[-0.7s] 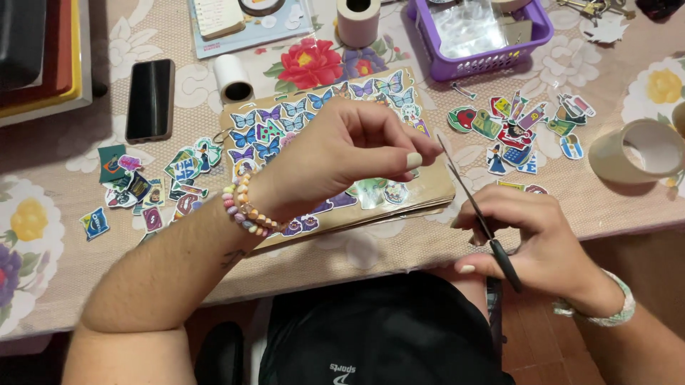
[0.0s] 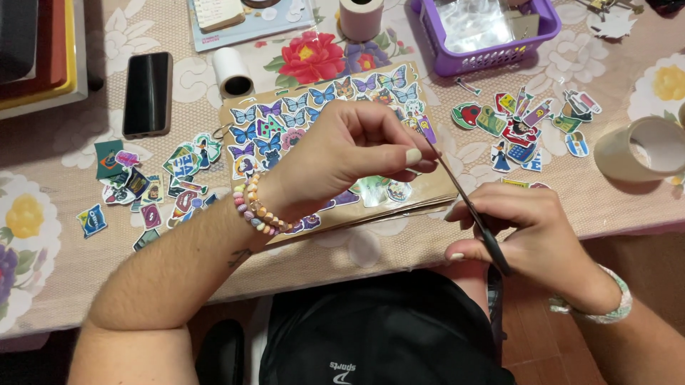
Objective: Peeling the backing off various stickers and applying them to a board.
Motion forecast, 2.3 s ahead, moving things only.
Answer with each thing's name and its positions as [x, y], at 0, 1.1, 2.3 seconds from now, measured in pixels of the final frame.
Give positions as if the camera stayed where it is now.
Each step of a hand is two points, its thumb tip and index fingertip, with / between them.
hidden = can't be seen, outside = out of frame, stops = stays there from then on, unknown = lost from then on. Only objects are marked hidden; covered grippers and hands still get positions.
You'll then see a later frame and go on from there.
black-handled scissors: [473, 214] [457, 214] [463, 175]
small piece of clear tape: [431, 160] [413, 175] [369, 209]
left hand: [418, 158]/[414, 159] [414, 175]/[412, 115] [360, 217]/[328, 174]
right hand: [450, 259]/[456, 223] [476, 220]/[473, 202] [378, 208]/[382, 198]

